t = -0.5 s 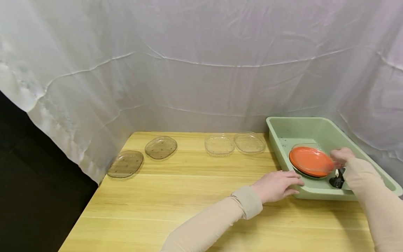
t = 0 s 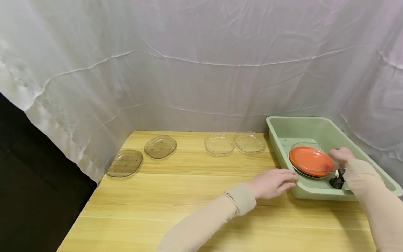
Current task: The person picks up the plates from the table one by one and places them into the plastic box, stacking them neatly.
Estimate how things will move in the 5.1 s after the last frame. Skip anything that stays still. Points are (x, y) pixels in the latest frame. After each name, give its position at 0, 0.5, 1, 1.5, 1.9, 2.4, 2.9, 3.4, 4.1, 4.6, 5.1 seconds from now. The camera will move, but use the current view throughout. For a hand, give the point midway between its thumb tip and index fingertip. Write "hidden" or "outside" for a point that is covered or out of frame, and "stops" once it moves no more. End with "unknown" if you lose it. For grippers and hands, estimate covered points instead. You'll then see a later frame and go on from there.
clear plastic plate: (219, 143) (219, 143) (219, 143) (219, 143) (219, 143) (219, 143) (217, 147) (218, 156) (217, 163) (217, 160) (221, 155)
left hand: (297, 181) (236, 150) (214, 146) (213, 148) (214, 150) (213, 152) (210, 156) (206, 159) (204, 158) (203, 156) (207, 151)

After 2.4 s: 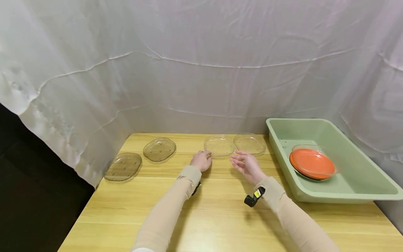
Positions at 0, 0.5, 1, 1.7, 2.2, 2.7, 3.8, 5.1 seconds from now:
clear plastic plate: (219, 146) (216, 150) (217, 159) (217, 166) (216, 163) (220, 158) (228, 156) (240, 149)
left hand: (213, 155) (210, 158) (206, 162) (204, 161) (203, 159) (207, 154) (217, 152) (219, 144)
right hand: (238, 155) (237, 156) (236, 158) (239, 159) (242, 160) (244, 157) (244, 154) (257, 147)

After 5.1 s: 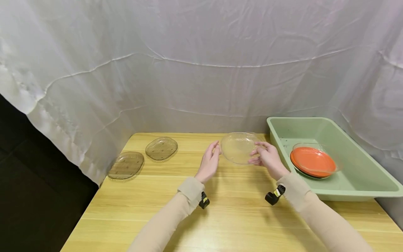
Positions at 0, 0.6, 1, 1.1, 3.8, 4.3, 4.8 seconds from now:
clear plastic plate: (240, 148) (264, 140) (280, 135) (288, 133) hidden hidden (315, 158)
left hand: (220, 142) (238, 141) (256, 144) (265, 149) (304, 185) (304, 185) (296, 176)
right hand: (257, 146) (281, 138) (295, 134) (303, 133) unknown

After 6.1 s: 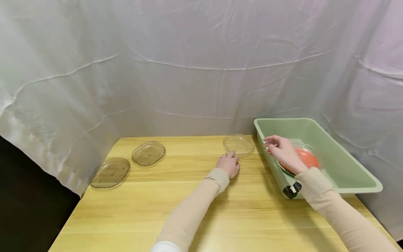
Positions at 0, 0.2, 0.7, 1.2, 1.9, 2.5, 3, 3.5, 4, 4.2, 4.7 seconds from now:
clear plastic plate: (239, 144) (239, 145) (237, 148) (229, 156) (219, 165) (218, 166) (218, 167) (216, 168) (217, 166) stops
left hand: (241, 162) (241, 162) (236, 160) (223, 164) (211, 163) (205, 160) (205, 163) (202, 161) (202, 160) (202, 159) (205, 160)
right hand: (268, 143) (265, 144) (258, 144) (248, 151) (235, 162) (233, 162) (233, 164) (233, 165) (237, 162) (238, 160) (236, 158)

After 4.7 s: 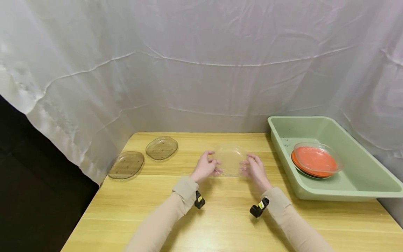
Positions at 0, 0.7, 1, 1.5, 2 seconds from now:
clear plastic plate: (230, 160) (233, 162) (234, 162) (235, 161) (243, 159)
left hand: (217, 156) (221, 158) (221, 158) (222, 155) (222, 147)
right hand: (249, 156) (248, 160) (249, 160) (252, 158) (259, 156)

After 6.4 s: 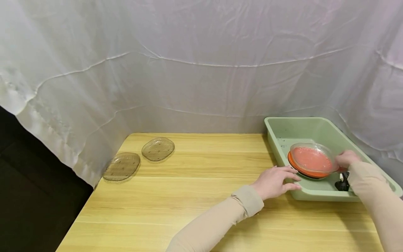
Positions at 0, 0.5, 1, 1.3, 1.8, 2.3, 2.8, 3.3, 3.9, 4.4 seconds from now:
brown translucent plate: (158, 149) (158, 149) (158, 149) (158, 149) (158, 149) (158, 149) (158, 148) (159, 148) (173, 151) (176, 153)
left hand: (303, 185) (303, 184) (291, 176) (256, 160) (203, 145) (174, 148) (168, 155) (170, 159) (175, 164) (169, 154)

